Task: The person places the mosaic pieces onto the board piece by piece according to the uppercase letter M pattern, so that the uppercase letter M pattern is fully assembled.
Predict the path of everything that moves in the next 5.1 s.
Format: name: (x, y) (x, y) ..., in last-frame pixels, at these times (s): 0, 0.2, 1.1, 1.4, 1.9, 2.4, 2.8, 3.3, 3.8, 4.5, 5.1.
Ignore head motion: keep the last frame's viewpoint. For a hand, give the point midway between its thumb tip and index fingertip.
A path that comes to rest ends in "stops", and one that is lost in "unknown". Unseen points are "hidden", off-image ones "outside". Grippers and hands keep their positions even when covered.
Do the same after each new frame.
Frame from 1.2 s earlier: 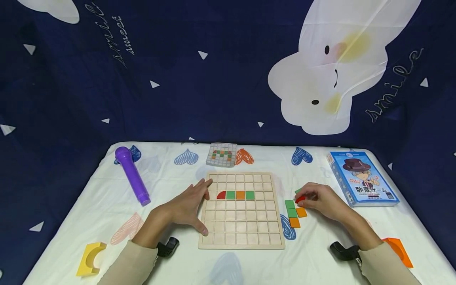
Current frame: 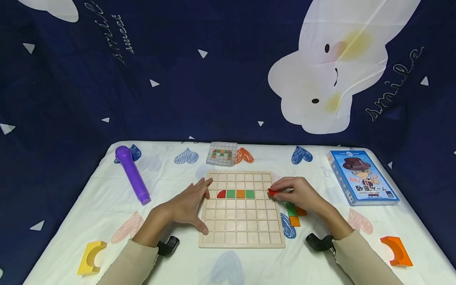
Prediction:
red quarter-circle mosaic piece: (272, 192) (266, 193) (259, 195) stops
right hand: (268, 194) (261, 195) (253, 197) (253, 198) (253, 198) (253, 198) (253, 197) (255, 195) (278, 190) (296, 194) (294, 196)

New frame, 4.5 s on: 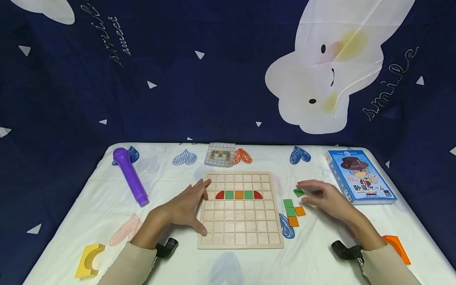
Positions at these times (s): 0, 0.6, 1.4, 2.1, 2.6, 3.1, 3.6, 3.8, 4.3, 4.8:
green square mosaic piece: (299, 192) (299, 193) (300, 193) (293, 189) (277, 191) (263, 195) (242, 203) (235, 205) (224, 204) (221, 205)
right hand: (294, 194) (292, 196) (292, 195) (288, 191) (275, 195) (260, 200) (240, 207) (232, 209) (220, 208) (216, 209)

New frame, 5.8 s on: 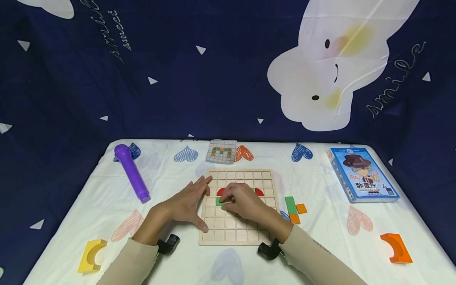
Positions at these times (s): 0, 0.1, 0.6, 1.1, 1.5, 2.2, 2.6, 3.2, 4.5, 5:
orange square mosaic piece: (301, 208) (301, 208) (301, 208) (301, 208) (301, 208) (301, 208) (302, 209) (302, 211) (283, 206) (253, 211)
right hand: (216, 208) (216, 208) (216, 207) (239, 204) (266, 204) (295, 209) (296, 211) (296, 213) (279, 208) (248, 214)

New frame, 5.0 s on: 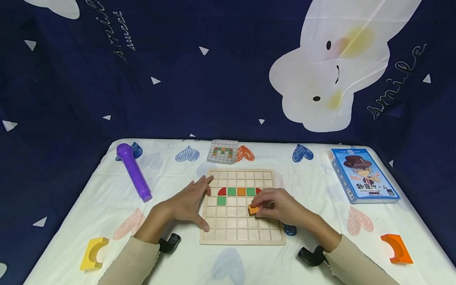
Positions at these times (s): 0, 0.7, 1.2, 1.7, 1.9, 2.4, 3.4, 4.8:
orange square mosaic piece: (254, 210) (225, 211) (221, 211) stops
right hand: (249, 213) (220, 216) (216, 215) (215, 216) (215, 216) (216, 217) (228, 215) (287, 206)

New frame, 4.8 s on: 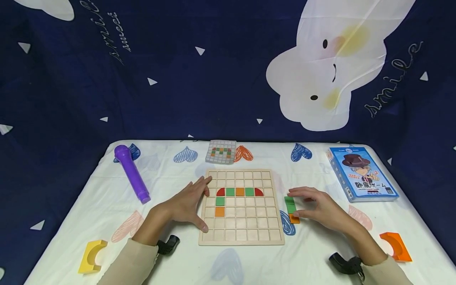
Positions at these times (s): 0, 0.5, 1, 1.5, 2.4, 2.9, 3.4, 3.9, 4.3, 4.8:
green square mosaic piece: (289, 200) (289, 201) (290, 201) (290, 200) (287, 201) (276, 203) (266, 203) (252, 203) (244, 202) (242, 201)
right hand: (286, 206) (285, 205) (285, 206) (285, 207) (282, 204) (273, 206) (262, 207) (248, 207) (240, 206) (236, 206)

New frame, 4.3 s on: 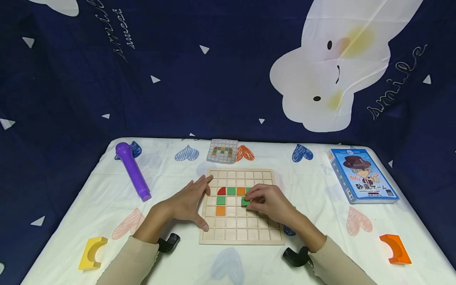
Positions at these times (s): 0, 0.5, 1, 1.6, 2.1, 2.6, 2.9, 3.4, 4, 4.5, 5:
right hand: (241, 206) (237, 205) (236, 206) (236, 206) (236, 206) (243, 204) (253, 205) (278, 206) (286, 214) stops

